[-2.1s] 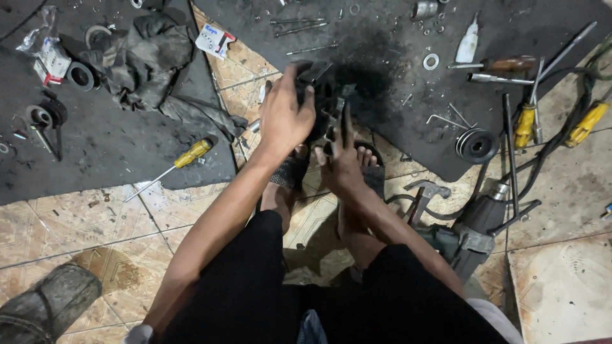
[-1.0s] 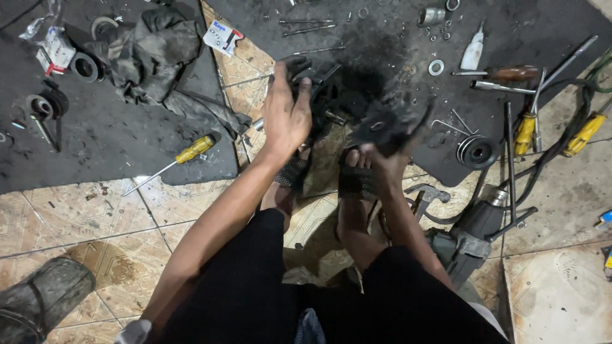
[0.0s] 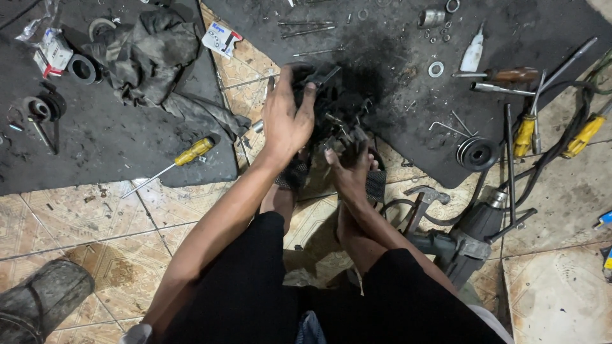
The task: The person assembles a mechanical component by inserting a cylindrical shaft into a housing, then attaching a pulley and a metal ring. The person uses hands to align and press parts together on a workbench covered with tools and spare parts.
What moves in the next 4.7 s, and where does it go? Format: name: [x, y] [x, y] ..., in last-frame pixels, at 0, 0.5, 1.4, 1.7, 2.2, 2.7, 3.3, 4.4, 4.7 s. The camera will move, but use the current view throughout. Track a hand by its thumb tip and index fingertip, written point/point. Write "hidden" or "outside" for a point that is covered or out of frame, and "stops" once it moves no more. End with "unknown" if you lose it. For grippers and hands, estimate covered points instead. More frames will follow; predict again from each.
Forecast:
finned metal fan disc: [348, 126] [346, 120] [330, 114] [322, 110] [325, 112] [322, 112] [322, 112] [322, 112] [328, 111]
left hand: [309, 84]/[301, 79] [310, 85]/[301, 83] [308, 82]/[302, 70] [306, 83]/[297, 71] [305, 81]/[299, 71] [309, 82]/[303, 69] [313, 88]/[303, 72] [318, 84]/[298, 68] [317, 86]/[292, 64]
right hand: [329, 148]/[349, 127] [334, 153]/[356, 127] [320, 149]/[333, 102] [350, 129]/[353, 153] [322, 143]/[325, 109] [320, 147]/[343, 94] [324, 138]/[343, 90] [325, 144]/[346, 99] [322, 141]/[331, 104]

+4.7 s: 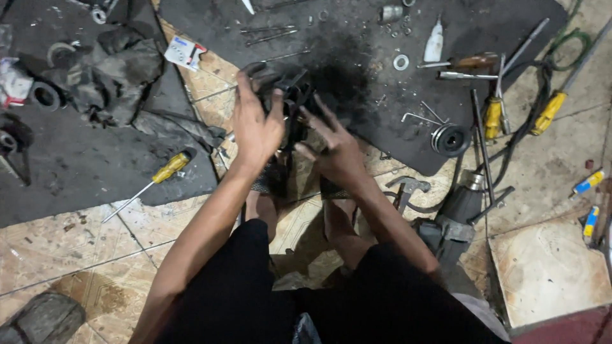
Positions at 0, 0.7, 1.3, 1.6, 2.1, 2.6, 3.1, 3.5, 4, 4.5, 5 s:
black belt pulley: [450, 140] [455, 139] [342, 132] [332, 131] [342, 129] [335, 128] [312, 127] [309, 126] [309, 124] [304, 124] [309, 121]
left hand: [282, 91]/[255, 72] [274, 91]/[260, 69] [298, 110]/[275, 87] [295, 108]/[271, 84] [296, 109]/[274, 87] [294, 109]/[273, 86] [295, 108]/[273, 85] [295, 108]/[274, 85] [296, 110]/[274, 86] [296, 110]/[274, 88] [290, 94]/[274, 82]
right hand: [296, 144]/[299, 107] [435, 136]/[456, 120] [325, 142]/[351, 114] [312, 142]/[334, 112] [364, 132]/[360, 132] [324, 138]/[343, 118] [301, 143]/[313, 117] [298, 142]/[321, 108] [298, 143]/[315, 116] [302, 149]/[305, 113] [298, 135]/[316, 103]

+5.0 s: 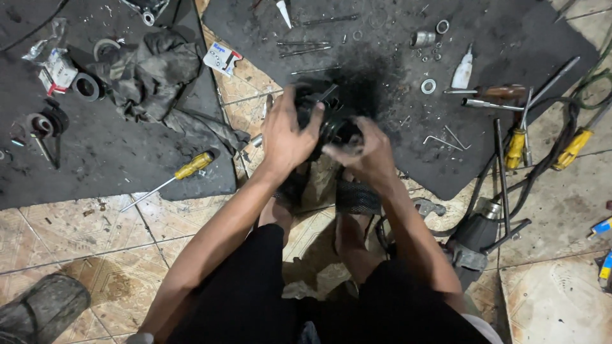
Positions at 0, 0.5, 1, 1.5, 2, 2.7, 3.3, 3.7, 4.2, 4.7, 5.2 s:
flat silver washer: [428, 86] [428, 86] [428, 86] [428, 86] [428, 86] [428, 86] [428, 86] [428, 86] [425, 94] [419, 118] [385, 131]
small metal spacer ring: [443, 27] [443, 27] [444, 34] [445, 41] [351, 146] [345, 142] [343, 146] hidden hidden hidden hidden
left hand: [322, 109]/[307, 96] [318, 109]/[303, 93] [339, 164]/[346, 111] [327, 159]/[342, 110] [329, 161]/[340, 118] [332, 161]/[340, 116] [328, 166]/[342, 118] [332, 166]/[340, 120] [330, 164]/[341, 119] [328, 164]/[340, 119] [333, 162]/[341, 117]
right hand: [324, 148]/[345, 119] [341, 131]/[352, 143] outside [442, 40]/[449, 20] [342, 151]/[352, 137] [341, 145]/[348, 134] [339, 143]/[342, 128] [364, 134]/[378, 129] [433, 96]/[435, 90] [427, 126]/[414, 123] [383, 131]/[386, 134]

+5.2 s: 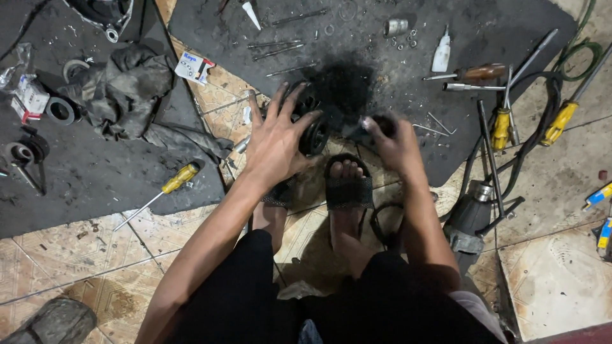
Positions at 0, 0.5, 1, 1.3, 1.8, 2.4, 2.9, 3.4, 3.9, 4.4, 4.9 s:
flat silver washer: [367, 123] [395, 106] stops
right hand: [365, 123]/[369, 126] [342, 141]/[341, 127] [315, 142]/[325, 130] [313, 143]/[322, 129] [357, 120]/[360, 104] [315, 143]/[329, 126] [354, 129]/[354, 104] [344, 132]/[362, 106] [316, 141]/[320, 130] [320, 140]/[327, 126] [320, 139]/[327, 129]

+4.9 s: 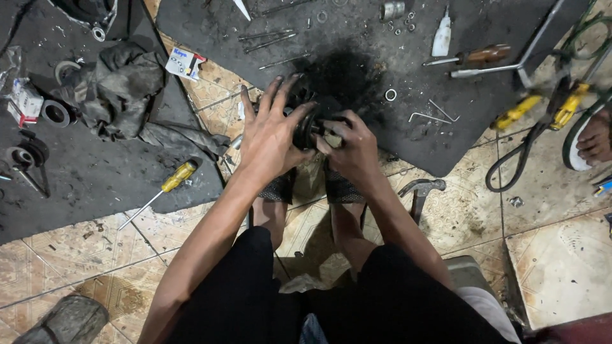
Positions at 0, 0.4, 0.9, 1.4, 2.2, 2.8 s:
black belt pulley: [307, 129] [307, 130] [308, 129] [308, 129] [309, 126] [371, 132]
flat silver washer: [390, 95] [390, 95] [389, 99] [393, 73] [402, 20] [402, 20]
left hand: [308, 155]/[312, 107] [310, 154]/[313, 107] [310, 156]/[313, 108] [308, 157]/[311, 109] [292, 159]/[304, 96] [289, 154]/[306, 95]
right hand: [314, 132]/[322, 121] [318, 132]/[320, 123] [378, 106]/[387, 95] [392, 95]/[403, 89] [296, 147]/[315, 104] [349, 152]/[372, 116]

